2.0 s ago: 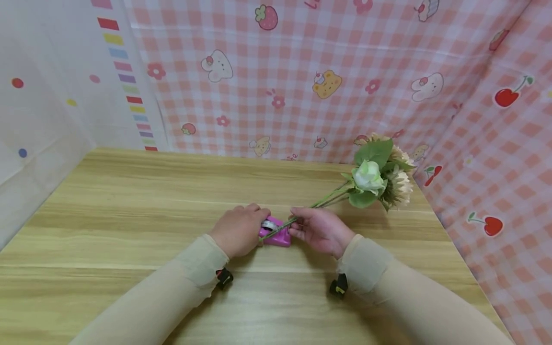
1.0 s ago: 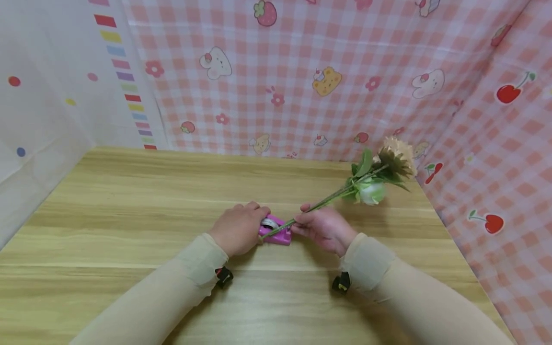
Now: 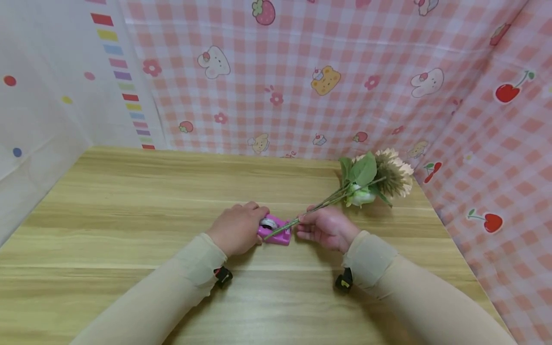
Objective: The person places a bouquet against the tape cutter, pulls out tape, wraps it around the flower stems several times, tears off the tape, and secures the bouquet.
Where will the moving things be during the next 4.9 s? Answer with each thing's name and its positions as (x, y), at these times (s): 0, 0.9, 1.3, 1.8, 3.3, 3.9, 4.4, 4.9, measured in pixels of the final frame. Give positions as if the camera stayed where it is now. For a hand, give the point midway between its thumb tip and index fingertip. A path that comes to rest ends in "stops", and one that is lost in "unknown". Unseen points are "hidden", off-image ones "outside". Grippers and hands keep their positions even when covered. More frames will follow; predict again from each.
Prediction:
artificial flower bouquet: (361, 183) (362, 186) (364, 187) (362, 184) (352, 169) (355, 174) (359, 171) (360, 178)

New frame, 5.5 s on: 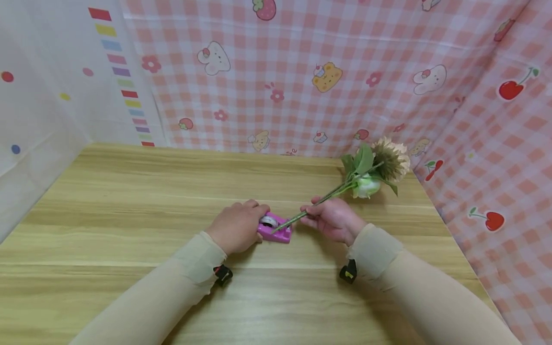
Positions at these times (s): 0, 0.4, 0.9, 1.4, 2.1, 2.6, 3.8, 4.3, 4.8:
artificial flower bouquet: (361, 175) (362, 178) (365, 179) (366, 181) (365, 185) (365, 189) stops
right hand: (306, 203) (309, 205) (315, 204) (317, 205) (314, 215) (307, 207) (290, 227) stops

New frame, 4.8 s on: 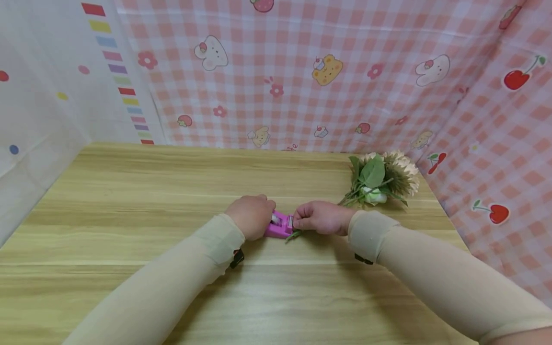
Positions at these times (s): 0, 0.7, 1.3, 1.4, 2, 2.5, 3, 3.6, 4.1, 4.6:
artificial flower bouquet: (367, 187) (367, 189) (369, 190) (370, 190) (369, 190) (369, 190) (369, 191) (369, 190) (365, 188) (339, 186)
right hand: (293, 225) (294, 230) (294, 233) (294, 233) (295, 232) (299, 236) (299, 244) (338, 209) (335, 221) (326, 228)

